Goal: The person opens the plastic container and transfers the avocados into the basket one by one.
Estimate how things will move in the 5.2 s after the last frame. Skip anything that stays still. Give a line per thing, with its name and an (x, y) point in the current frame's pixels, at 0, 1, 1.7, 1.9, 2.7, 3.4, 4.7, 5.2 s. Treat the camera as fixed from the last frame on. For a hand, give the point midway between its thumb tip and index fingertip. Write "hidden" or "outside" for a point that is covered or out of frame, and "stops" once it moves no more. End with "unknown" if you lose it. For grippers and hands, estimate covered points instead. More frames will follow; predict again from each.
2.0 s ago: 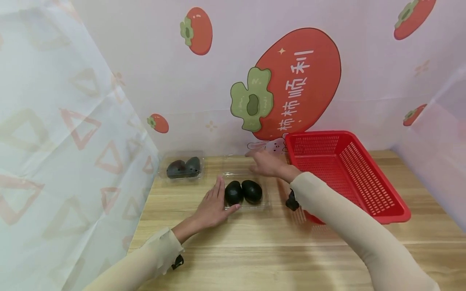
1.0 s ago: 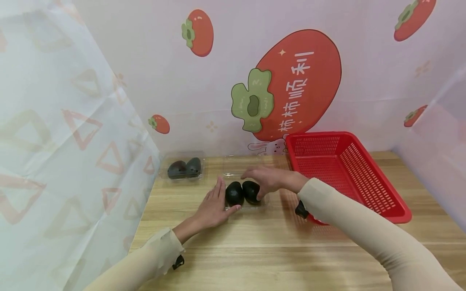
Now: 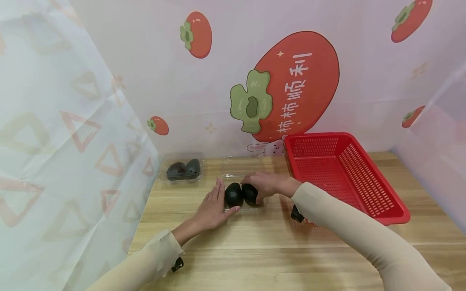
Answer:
dark avocado: (250, 194) (249, 195) (249, 195) (249, 196) (249, 195) (249, 189) (254, 172) (263, 163)
right hand: (249, 195) (246, 198) (247, 199) (247, 199) (246, 198) (246, 193) (249, 174) (258, 164)

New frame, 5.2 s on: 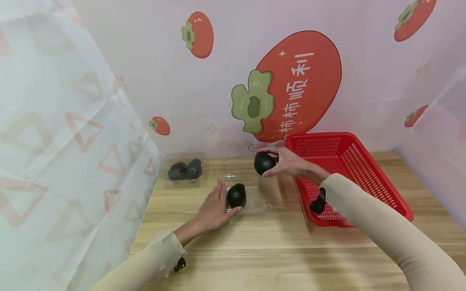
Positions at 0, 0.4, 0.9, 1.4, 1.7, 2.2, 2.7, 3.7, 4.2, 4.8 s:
dark avocado: (265, 163) (275, 155) (287, 149) (298, 145) (304, 147) (308, 151) (309, 157) (306, 163) stops
right hand: (259, 164) (270, 156) (283, 148) (294, 144) (300, 145) (304, 151) (305, 158) (302, 165) stops

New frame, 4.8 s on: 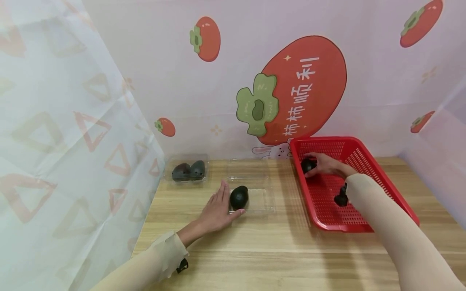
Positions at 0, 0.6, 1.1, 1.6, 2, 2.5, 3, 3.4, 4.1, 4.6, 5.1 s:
right hand: (305, 166) (309, 151) (307, 146) (295, 145) (286, 149) (277, 157) (262, 165) (257, 174) (248, 183) (244, 188) (240, 192)

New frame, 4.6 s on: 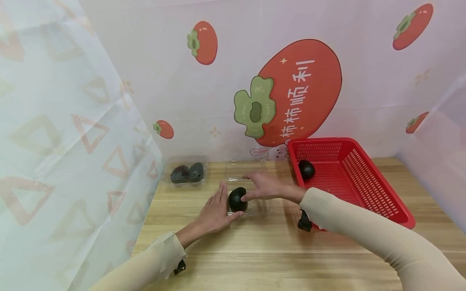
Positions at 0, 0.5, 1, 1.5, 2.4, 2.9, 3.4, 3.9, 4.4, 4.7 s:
dark avocado: (238, 200) (238, 200) (238, 199) (238, 199) (246, 199) stops
right hand: (242, 189) (238, 193) (235, 195) (234, 198) (243, 200) stops

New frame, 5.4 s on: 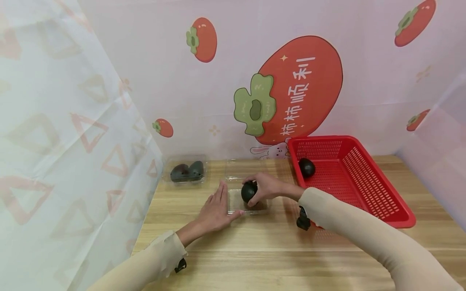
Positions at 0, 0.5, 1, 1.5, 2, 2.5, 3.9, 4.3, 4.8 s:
dark avocado: (250, 192) (253, 187) (258, 180) (269, 171) (284, 160) (297, 152) (323, 154) (325, 158) (324, 162)
right hand: (245, 196) (247, 190) (253, 183) (264, 173) (279, 161) (293, 152) (319, 155) (321, 159) (321, 163)

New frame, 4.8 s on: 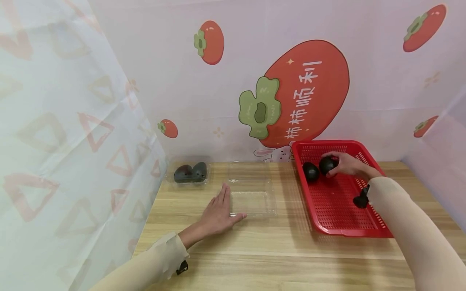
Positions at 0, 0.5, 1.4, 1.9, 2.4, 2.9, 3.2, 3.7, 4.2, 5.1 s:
right hand: (325, 167) (325, 168) (324, 170) (325, 168) (326, 162) (327, 157) (323, 154) (309, 153) (293, 161) (272, 190)

